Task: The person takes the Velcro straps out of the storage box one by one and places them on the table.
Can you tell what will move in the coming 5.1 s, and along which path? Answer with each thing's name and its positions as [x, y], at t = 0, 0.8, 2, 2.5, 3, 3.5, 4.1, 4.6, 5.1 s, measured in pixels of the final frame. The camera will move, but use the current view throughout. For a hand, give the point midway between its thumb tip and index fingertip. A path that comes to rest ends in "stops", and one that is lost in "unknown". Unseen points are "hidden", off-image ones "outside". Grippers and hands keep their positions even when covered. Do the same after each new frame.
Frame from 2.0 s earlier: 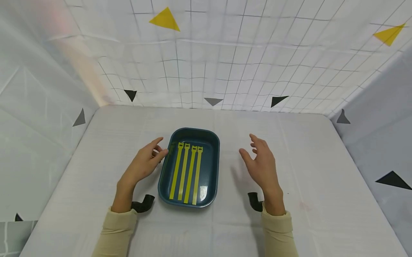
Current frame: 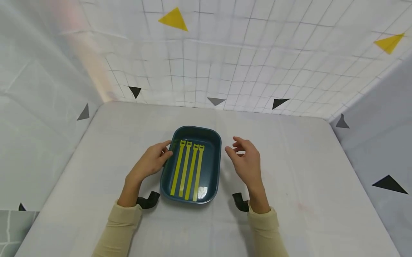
right hand: [234, 143] [220, 134] [204, 132] [205, 132] [204, 136] [199, 140] [194, 140] [192, 142] [192, 143]

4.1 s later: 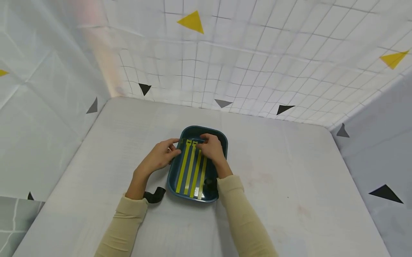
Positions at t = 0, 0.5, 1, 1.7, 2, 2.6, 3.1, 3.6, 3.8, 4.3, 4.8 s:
yellow Velcro strap: [191, 168] [190, 168] [190, 169] [189, 168] [190, 167] [191, 164] [188, 162] [190, 158] [193, 159] [196, 158] [201, 159]
right hand: [202, 140] [199, 142] [198, 143] [200, 146] [200, 143] [199, 138] [198, 139] [199, 135] [202, 135] [204, 134] [209, 133]

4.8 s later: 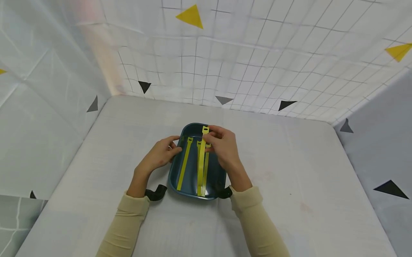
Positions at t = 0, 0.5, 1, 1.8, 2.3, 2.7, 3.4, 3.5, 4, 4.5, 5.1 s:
yellow Velcro strap: [202, 156] [213, 158] [219, 159] [233, 161] [240, 164] [241, 167] [242, 169] [243, 169] [246, 170] [245, 173] [238, 173]
right hand: [210, 130] [220, 132] [228, 132] [242, 135] [249, 139] [250, 142] [251, 145] [251, 145] [253, 148] [250, 153] [249, 151]

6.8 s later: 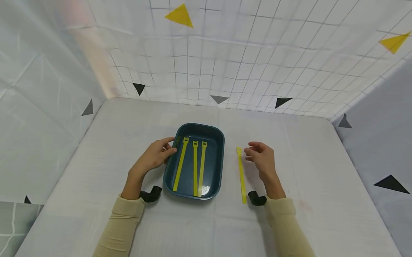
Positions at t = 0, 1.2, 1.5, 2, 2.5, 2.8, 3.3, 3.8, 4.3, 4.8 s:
right hand: [251, 147] [248, 138] [246, 136] [242, 136] [237, 135] [232, 135] [227, 135] [223, 135] [218, 134] [214, 133]

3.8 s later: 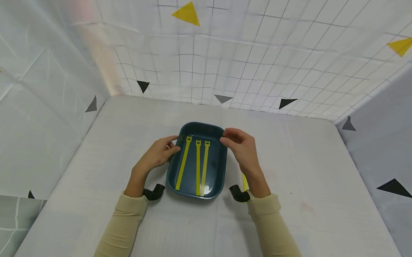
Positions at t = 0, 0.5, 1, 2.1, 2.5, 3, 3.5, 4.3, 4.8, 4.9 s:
right hand: [228, 135] [222, 133] [218, 133] [204, 134] [200, 133] [197, 135] [196, 135] [195, 140] stops

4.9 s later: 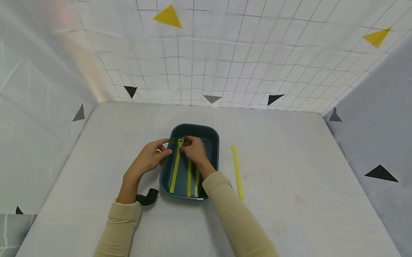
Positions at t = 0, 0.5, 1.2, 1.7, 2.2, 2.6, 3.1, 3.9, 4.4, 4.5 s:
yellow Velcro strap: [176, 165] [176, 166] [175, 168] [175, 165] [175, 162] [174, 162] [174, 159] stops
right hand: [186, 142] [185, 145] [182, 147] [182, 143] [184, 139] [184, 138] [185, 137] [187, 133] stops

